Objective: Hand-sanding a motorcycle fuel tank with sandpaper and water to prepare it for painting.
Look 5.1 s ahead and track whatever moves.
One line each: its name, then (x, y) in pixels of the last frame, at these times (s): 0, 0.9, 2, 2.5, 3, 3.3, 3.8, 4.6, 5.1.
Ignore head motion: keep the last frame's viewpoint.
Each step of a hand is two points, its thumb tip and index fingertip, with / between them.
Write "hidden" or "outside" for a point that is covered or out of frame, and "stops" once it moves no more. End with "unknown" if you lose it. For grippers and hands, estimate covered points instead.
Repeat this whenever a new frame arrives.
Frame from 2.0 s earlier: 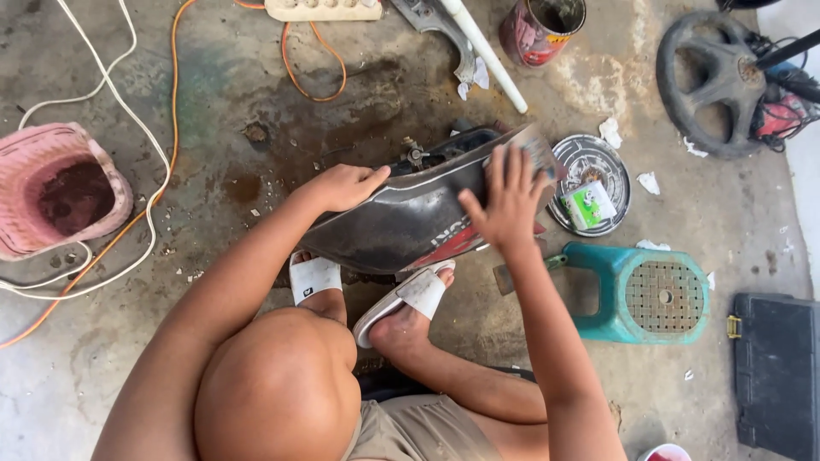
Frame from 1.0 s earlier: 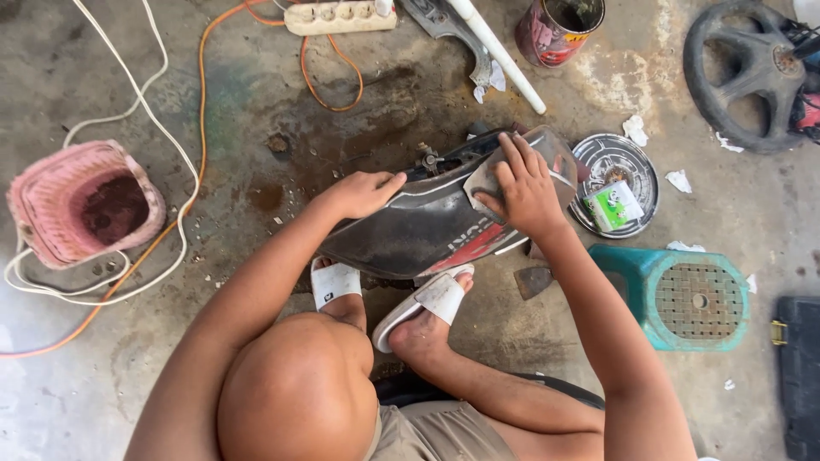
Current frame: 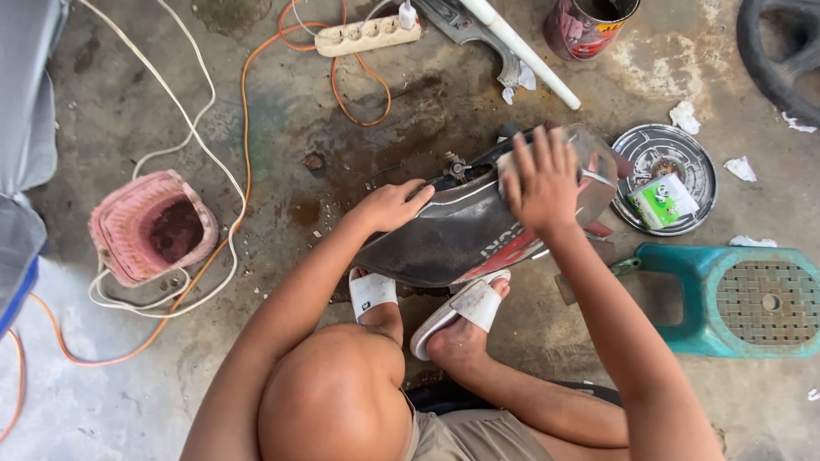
folded piece of sandpaper: (528, 164) (546, 152) (529, 169) (540, 161) (507, 179) (521, 172) (516, 173) (533, 163) (548, 158)
right hand: (505, 173)/(514, 134) (518, 157)/(548, 123) (503, 182)/(523, 142) (512, 171)/(536, 135) (475, 191)/(497, 155) (466, 182)/(498, 157) (474, 183)/(520, 134) (487, 170)/(536, 128) (508, 159)/(555, 123)

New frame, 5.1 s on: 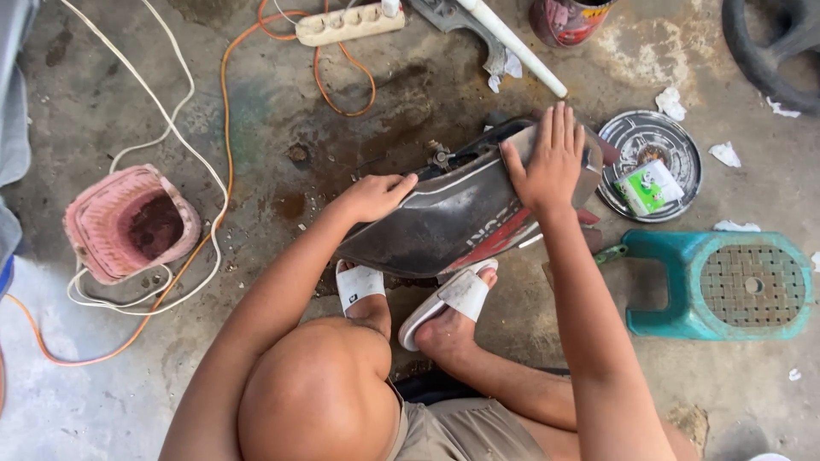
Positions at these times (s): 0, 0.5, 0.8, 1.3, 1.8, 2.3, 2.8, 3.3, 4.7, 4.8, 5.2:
folded piece of sandpaper: (542, 145) (519, 153) (509, 155) (545, 145) (516, 154) (508, 153) (536, 145) (498, 157) (532, 148) (530, 151) (501, 160)
right hand: (501, 147)/(549, 108) (477, 169)/(514, 119) (467, 168)/(506, 123) (510, 139)/(554, 111) (476, 161)/(509, 118) (468, 159)/(501, 119) (499, 148)/(539, 110) (459, 176)/(489, 130) (495, 153)/(531, 118) (495, 154)/(535, 123) (465, 175)/(493, 136)

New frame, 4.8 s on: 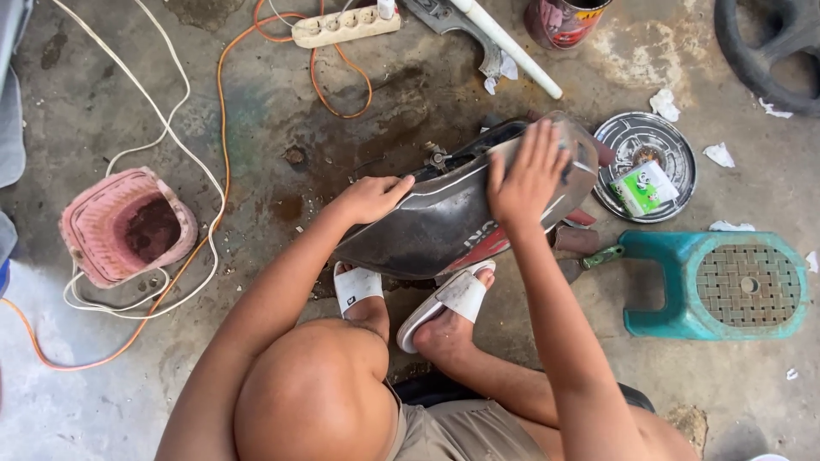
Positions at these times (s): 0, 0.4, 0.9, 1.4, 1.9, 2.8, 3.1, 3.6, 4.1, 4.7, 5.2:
folded piece of sandpaper: (527, 151) (497, 160) (532, 151) (495, 166) (525, 150) (524, 144) (506, 153) (506, 154) (501, 156) (493, 164) (508, 155)
right hand: (491, 154)/(531, 123) (462, 175)/(489, 136) (497, 154)/(535, 123) (462, 179)/(488, 139) (491, 153)/(527, 122) (493, 147)/(524, 113) (473, 165)/(499, 127) (470, 163)/(501, 126) (467, 166)/(492, 129) (460, 186)/(479, 145) (475, 177)/(493, 134)

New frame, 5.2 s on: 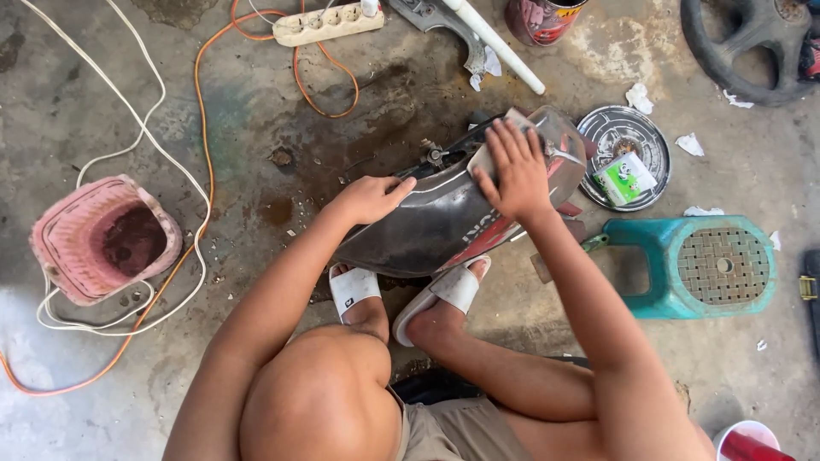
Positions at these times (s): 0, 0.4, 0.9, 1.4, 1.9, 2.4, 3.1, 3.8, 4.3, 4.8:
folded piece of sandpaper: (504, 149) (495, 151) (499, 175) (499, 165) (501, 166) (513, 159) (527, 152) (487, 166) (531, 141) (493, 152)
left hand: (414, 179)/(398, 190) (408, 182)/(390, 193) (406, 178)/(390, 198) (403, 182)/(392, 194) (404, 179)/(398, 173) stops
right hand: (472, 172)/(488, 128) (462, 162)/(487, 126) (466, 185)/(498, 149) (467, 181)/(489, 139) (469, 185)/(487, 144) (480, 175)/(507, 134) (492, 159)/(526, 126) (455, 180)/(479, 141) (500, 146)/(531, 117) (460, 169)/(483, 133)

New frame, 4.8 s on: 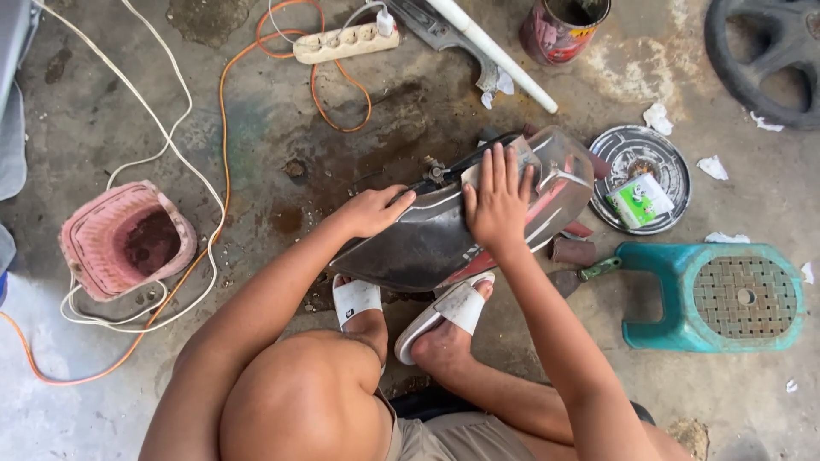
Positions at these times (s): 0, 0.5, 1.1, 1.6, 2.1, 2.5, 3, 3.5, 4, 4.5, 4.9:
folded piece of sandpaper: (497, 170) (528, 162) (458, 214) (517, 172) (535, 165) (455, 212) (467, 203) (522, 177) (497, 180) (492, 185) (476, 199)
right hand: (464, 186)/(487, 152) (495, 170)/(524, 138) (424, 233)/(442, 194) (483, 179)/(514, 146) (499, 173)/(532, 142) (420, 232)/(438, 194) (434, 216)/(456, 181) (484, 182)/(518, 153) (459, 194)/(485, 157) (461, 208)/(475, 167) (444, 225)/(457, 183)

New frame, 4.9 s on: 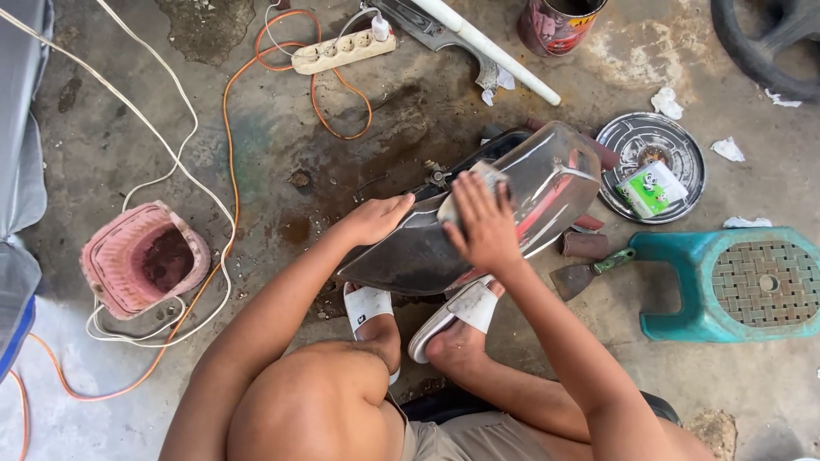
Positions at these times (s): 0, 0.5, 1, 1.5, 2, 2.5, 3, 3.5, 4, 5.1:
folded piece of sandpaper: (474, 196) (505, 182) (528, 176) (490, 186) (463, 202) (464, 196) (503, 171) (506, 177) (474, 194) (497, 176)
right hand: (444, 224)/(454, 181) (470, 199)/(491, 161) (490, 185)/(524, 153) (457, 194)/(483, 161) (430, 223)/(448, 184) (434, 219)/(448, 180) (469, 188)/(496, 150) (471, 188)/(502, 154) (441, 215)/(460, 176) (463, 187)/(493, 153)

